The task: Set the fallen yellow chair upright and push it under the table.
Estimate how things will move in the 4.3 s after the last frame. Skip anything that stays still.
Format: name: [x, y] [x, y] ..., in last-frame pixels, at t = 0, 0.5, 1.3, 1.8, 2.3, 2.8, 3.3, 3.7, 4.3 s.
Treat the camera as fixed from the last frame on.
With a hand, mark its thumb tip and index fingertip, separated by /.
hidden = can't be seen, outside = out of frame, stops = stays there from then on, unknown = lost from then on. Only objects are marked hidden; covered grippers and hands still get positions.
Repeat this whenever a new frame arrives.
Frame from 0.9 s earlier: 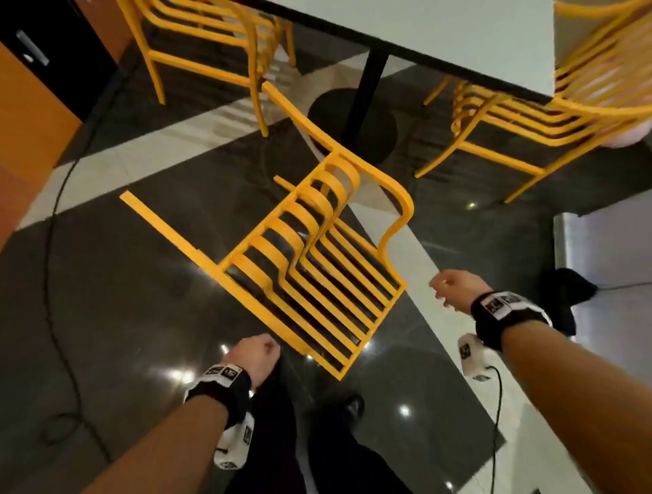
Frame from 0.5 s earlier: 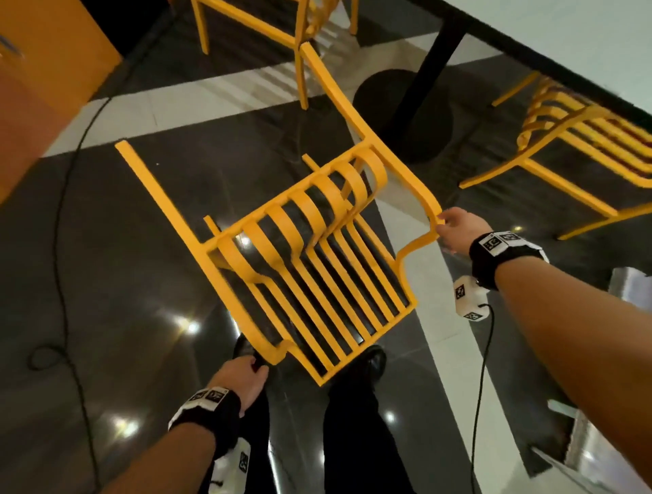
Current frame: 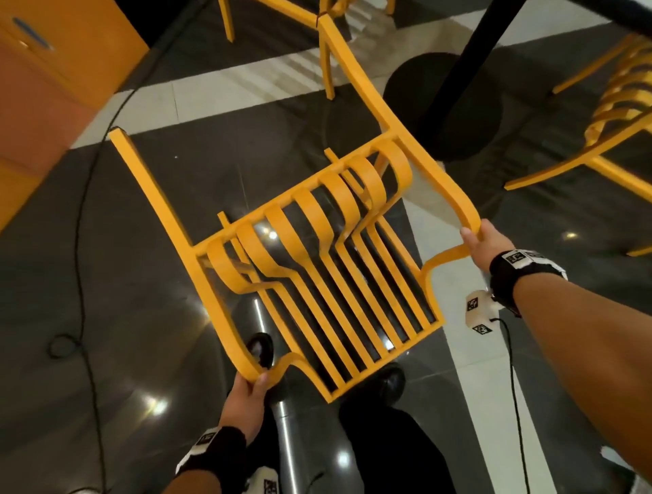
yellow slatted armchair: [311, 260] [296, 251] [328, 280] [318, 287] [333, 301] [372, 296] [397, 257] [437, 211] [463, 140]
left hand: [264, 374]/[258, 368] [175, 299]/[172, 307] [214, 101]/[197, 116] [227, 315]/[233, 292] [168, 376]/[170, 358] [221, 343]/[214, 341] [270, 318]/[255, 289] [269, 207]/[285, 194] [299, 141]/[313, 143]
right hand: [464, 229]/[471, 237] [468, 257]/[473, 276] [466, 349]/[456, 377] [506, 314]/[511, 324] [556, 329]/[551, 339] outside [482, 478]/[490, 434] [548, 374]/[548, 378] [599, 308]/[586, 308]

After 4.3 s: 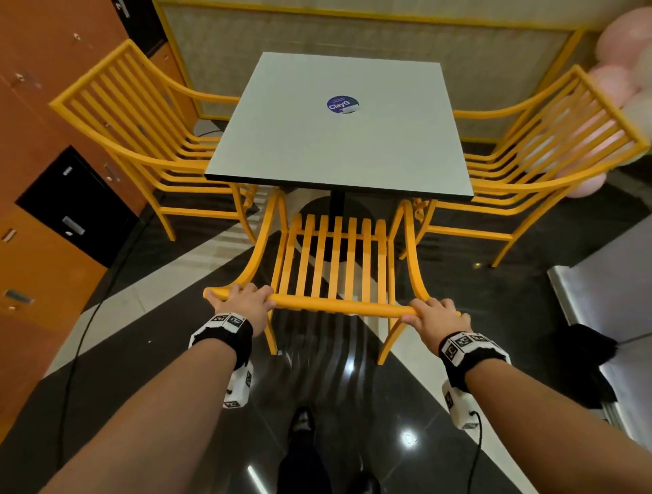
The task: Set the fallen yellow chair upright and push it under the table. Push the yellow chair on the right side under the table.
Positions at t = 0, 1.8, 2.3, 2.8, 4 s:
yellow slatted armchair: [332, 273] [324, 258] stops

